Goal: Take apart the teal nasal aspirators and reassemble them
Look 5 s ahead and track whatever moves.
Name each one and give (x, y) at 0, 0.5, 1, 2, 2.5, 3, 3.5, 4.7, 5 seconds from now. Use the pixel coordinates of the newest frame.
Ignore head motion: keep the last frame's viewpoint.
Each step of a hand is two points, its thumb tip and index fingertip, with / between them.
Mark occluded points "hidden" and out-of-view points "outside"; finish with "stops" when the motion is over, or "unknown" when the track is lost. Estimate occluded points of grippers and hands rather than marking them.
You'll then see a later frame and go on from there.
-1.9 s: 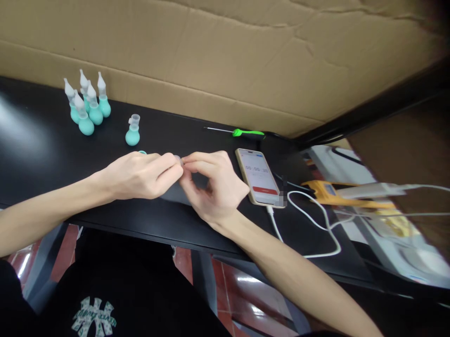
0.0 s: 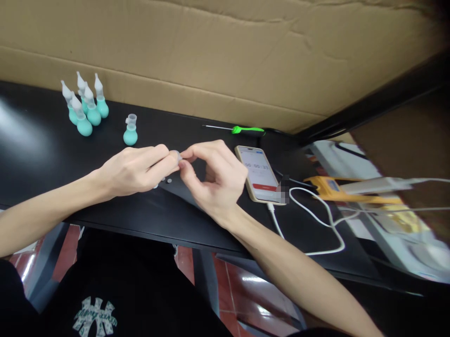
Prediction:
clear plastic aspirator chamber: (131, 122) (131, 122) (131, 122) (131, 122) (131, 122) (131, 122) (132, 122) (191, 177) (241, 162)
teal aspirator bulb: (130, 137) (130, 137) (130, 137) (130, 137) (130, 137) (131, 138) (132, 139) (167, 172) hidden
left hand: (174, 162)/(168, 165) (172, 170)/(161, 173) (177, 170)/(169, 166) (164, 152)/(164, 149) (169, 156)/(171, 156) (162, 144)/(163, 148) (136, 134)/(132, 128) (174, 184)/(181, 174) (179, 181)/(181, 157)
right hand: (183, 161)/(177, 164) (181, 170)/(185, 176) (188, 167)/(194, 173) (180, 180)/(174, 185) (179, 156)/(176, 151) (183, 154)/(175, 151) (181, 152)/(181, 133) (190, 183)/(183, 173) (253, 154)/(225, 157)

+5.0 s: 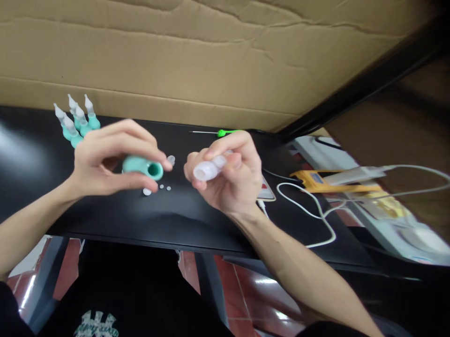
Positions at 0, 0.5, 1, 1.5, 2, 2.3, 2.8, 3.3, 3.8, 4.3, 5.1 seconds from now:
clear plastic aspirator chamber: (210, 168) (192, 157) (175, 148) (165, 164) (163, 167) (164, 165) (166, 168) (168, 181) (173, 185) (169, 174) (173, 165)
teal aspirator bulb: (141, 168) (128, 146) (126, 150) stops
left hand: (162, 189)/(163, 167) (131, 142)/(128, 139) (136, 143)/(135, 135) (164, 170)/(161, 163) (169, 174)/(156, 171) (166, 172)/(156, 168) (167, 176)/(164, 166) (166, 190)/(167, 177) (168, 193)/(169, 181) (167, 181)/(167, 172) (158, 176)/(169, 169)
right hand: (222, 161)/(204, 163) (204, 149)/(187, 153) (182, 144)/(175, 146) (161, 173)/(163, 163) (171, 170)/(160, 162) (164, 169)/(161, 167) (170, 172)/(165, 166) (163, 189)/(168, 186) (166, 195)/(174, 183) (170, 183)/(170, 171) (172, 178)/(179, 175)

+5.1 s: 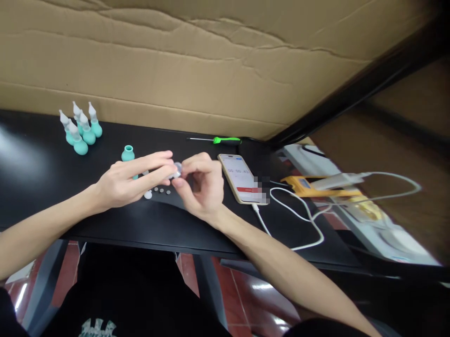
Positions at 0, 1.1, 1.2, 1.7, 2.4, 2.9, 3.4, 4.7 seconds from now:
clear plastic aspirator chamber: (176, 170) (169, 166) (166, 167) (148, 150) (148, 145) (150, 148) (153, 151) (154, 150)
green and black screwdriver: (217, 139) (217, 139) (217, 139) (215, 139) (230, 177) (202, 191) (205, 195) (202, 199)
left hand: (160, 181)/(172, 175) (157, 180)/(170, 175) (157, 177)/(166, 173) (144, 152)/(153, 152) (154, 151)/(156, 148) (158, 153)/(158, 149) (157, 158)/(161, 158) (158, 157)/(163, 155)
right hand: (174, 183)/(181, 180) (169, 173)/(169, 167) (169, 170)/(169, 157) (210, 142)/(208, 140) (209, 165)/(206, 175) (181, 182)/(178, 190) (182, 185)/(174, 192) (182, 182)/(166, 187)

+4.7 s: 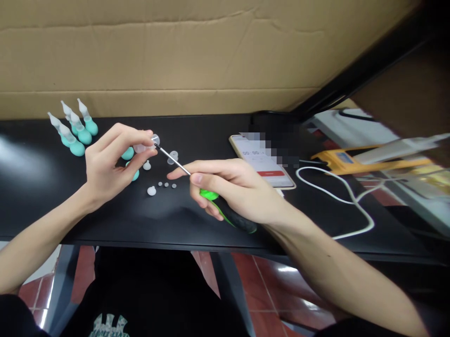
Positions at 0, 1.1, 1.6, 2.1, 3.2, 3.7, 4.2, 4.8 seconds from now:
clear plastic aspirator chamber: (147, 144) (148, 148) (152, 148) (178, 170) (174, 174) (173, 174) (166, 171) (165, 176)
green and black screwdriver: (208, 194) (193, 196) (199, 192) (205, 188) (201, 194) (197, 195) (204, 192) (206, 192)
left hand: (153, 151)/(157, 149) (159, 151)/(157, 147) (159, 156)/(159, 148) (170, 184)/(180, 181) (173, 179)/(171, 181) (167, 189)/(178, 192) (166, 185)/(171, 191) (167, 189)/(167, 197)
right hand: (184, 176)/(167, 183) (177, 181)/(155, 177) (185, 176)/(170, 181) (174, 173)/(180, 172) (178, 172)/(178, 175) (171, 184)/(177, 175) (170, 184)/(178, 182) (164, 186)/(176, 185)

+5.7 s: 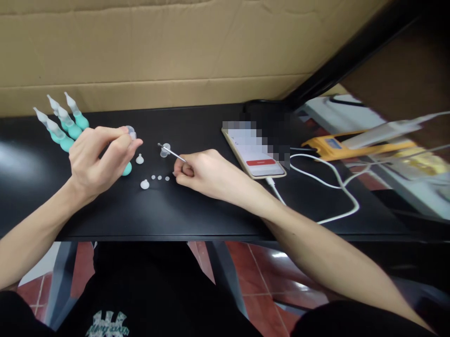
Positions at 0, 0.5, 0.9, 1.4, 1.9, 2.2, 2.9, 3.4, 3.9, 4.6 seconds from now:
clear plastic aspirator chamber: (131, 134) (127, 132) (126, 131) (129, 136) (134, 143) (133, 144) (147, 147) (151, 151) stops
green and black screwdriver: (193, 168) (197, 167) (206, 145) (191, 113) (190, 116) (188, 116) (195, 115) stops
left hand: (133, 142)/(131, 144) (130, 142)/(127, 143) (125, 142)/(136, 138) (132, 144)/(137, 139) (136, 145)/(144, 139) (140, 147)/(137, 144) (121, 127)/(120, 118) (119, 142)/(122, 144) (122, 146)/(123, 146) (94, 108)/(95, 110)
right hand: (181, 176)/(182, 181) (171, 175)/(180, 177) (194, 148)/(185, 129) (188, 123)/(176, 118) (193, 119)/(180, 121) (189, 117)/(178, 114) (154, 144)/(144, 146) (157, 148)/(151, 151) (158, 149)/(151, 153) (151, 147)/(149, 146)

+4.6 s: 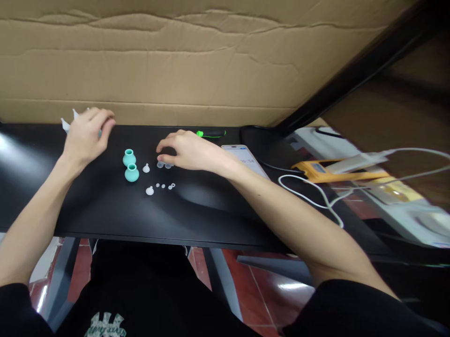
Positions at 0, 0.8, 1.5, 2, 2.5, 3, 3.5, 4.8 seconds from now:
teal nasal aspirator with white tip: (66, 126) (82, 128) (94, 129) (99, 131) (135, 157) (137, 163) (129, 152) (136, 156)
left hand: (114, 120)/(113, 122) (90, 119)/(80, 122) (91, 107)/(84, 112) (99, 101)/(103, 109) (153, 168)/(136, 155) (153, 169)/(154, 158) (155, 158)/(141, 147) (160, 160)/(147, 166)
right hand: (159, 157)/(157, 156) (159, 152)/(158, 152) (160, 143)/(158, 147) (154, 137)/(148, 138) (146, 153)/(151, 167) (148, 157)/(146, 168) (152, 147)/(137, 146) (153, 156)/(147, 161)

